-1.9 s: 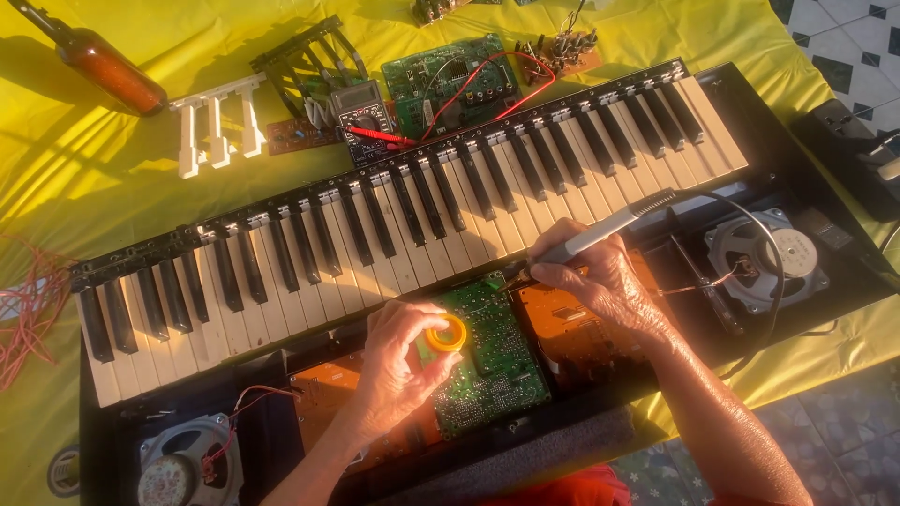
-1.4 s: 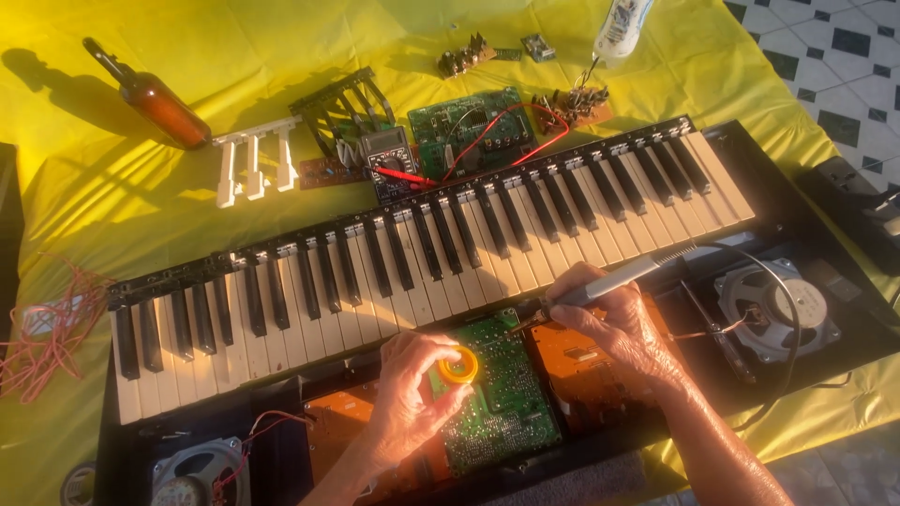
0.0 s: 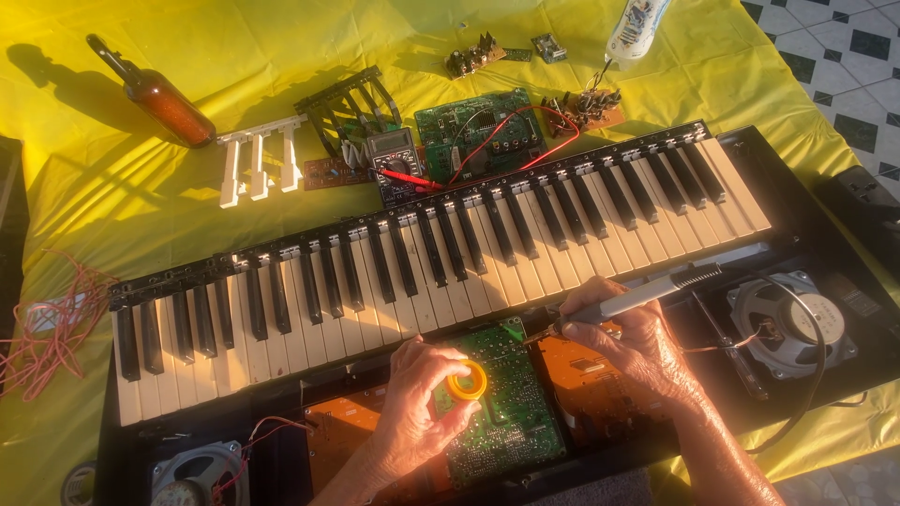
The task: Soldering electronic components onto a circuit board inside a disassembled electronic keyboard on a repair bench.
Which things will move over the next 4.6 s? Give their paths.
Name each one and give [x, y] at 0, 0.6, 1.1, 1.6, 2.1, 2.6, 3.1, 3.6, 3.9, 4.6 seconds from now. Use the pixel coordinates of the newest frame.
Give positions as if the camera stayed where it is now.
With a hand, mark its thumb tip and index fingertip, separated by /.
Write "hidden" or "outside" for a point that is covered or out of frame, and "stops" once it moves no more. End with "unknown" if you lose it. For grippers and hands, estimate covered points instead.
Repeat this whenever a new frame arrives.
grey soldering iron: [629, 299] [629, 302] [642, 300] [645, 299] [645, 296] [641, 299] [645, 299] [646, 299] stops
right hand: [563, 327]/[563, 321] [565, 327]/[563, 317] [575, 324]/[573, 318] [582, 321]/[578, 319] [582, 321]/[579, 319] [578, 319]/[575, 317] [582, 317]/[578, 318] [582, 318]/[580, 318] stops

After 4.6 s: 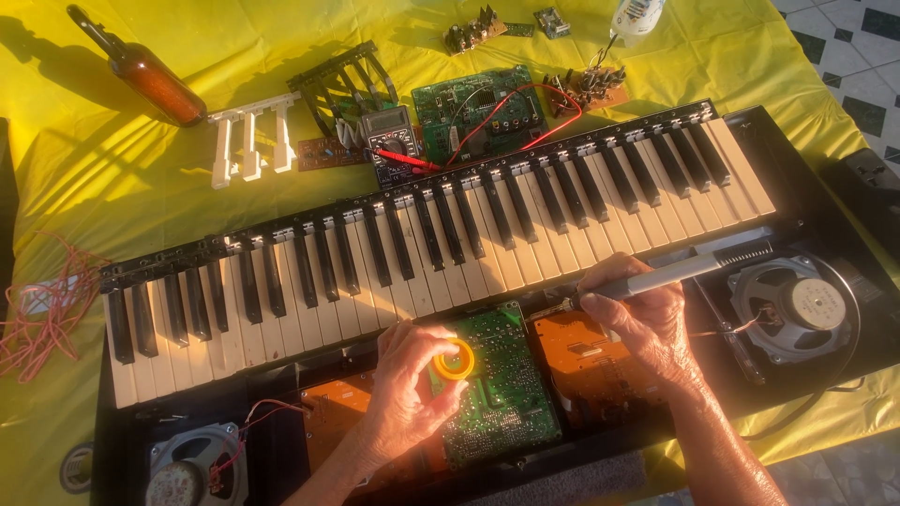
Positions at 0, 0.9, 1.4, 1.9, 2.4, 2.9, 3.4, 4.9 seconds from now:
grey soldering iron: [652, 280] [655, 275] [659, 267] [625, 279] [622, 281] [621, 283] [615, 286] [606, 292]
yellow solder wire spool: [453, 358] [453, 356] [477, 349] [474, 352] [474, 352] [470, 354] [468, 349] [454, 349]
left hand: [464, 375]/[453, 357] [467, 373]/[451, 354] [483, 367]/[477, 345] [479, 366]/[474, 346] [479, 370]/[475, 349] [475, 371]/[472, 350] [472, 365]/[467, 343] [458, 367]/[453, 342]
right hand: [585, 297]/[582, 297] [588, 288]/[588, 290] [586, 286]/[586, 284] [561, 301]/[561, 290] [561, 304]/[564, 293] [557, 306]/[558, 297] [551, 309]/[552, 297] [540, 316]/[540, 301]

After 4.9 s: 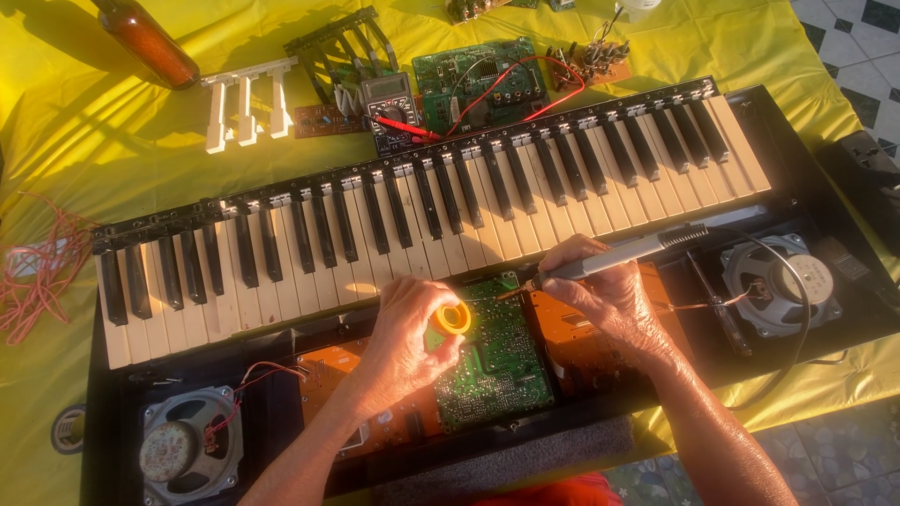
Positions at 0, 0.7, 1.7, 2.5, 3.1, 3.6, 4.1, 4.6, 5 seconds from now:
grey soldering iron: [605, 260] [603, 262] [602, 262] [599, 266] [583, 240] [581, 244] [579, 245] stops
yellow solder wire spool: [451, 316] [453, 315] [455, 323] [451, 321] [440, 310] [443, 313] [443, 317] [435, 315] [431, 314]
left hand: [455, 335]/[451, 309] [457, 335]/[452, 308] [460, 342]/[457, 314] [453, 339]/[450, 313] [445, 333]/[440, 306] [446, 333]/[443, 305] [446, 338]/[444, 309] [439, 340]/[440, 308] [436, 340]/[437, 306]
right hand: [538, 284]/[539, 269] [539, 279]/[542, 264] [539, 287]/[543, 274] [537, 287]/[538, 272] [522, 258]/[523, 251] [522, 265]/[526, 256] [519, 266]/[522, 257] [511, 272]/[514, 263] [513, 270]/[514, 262]

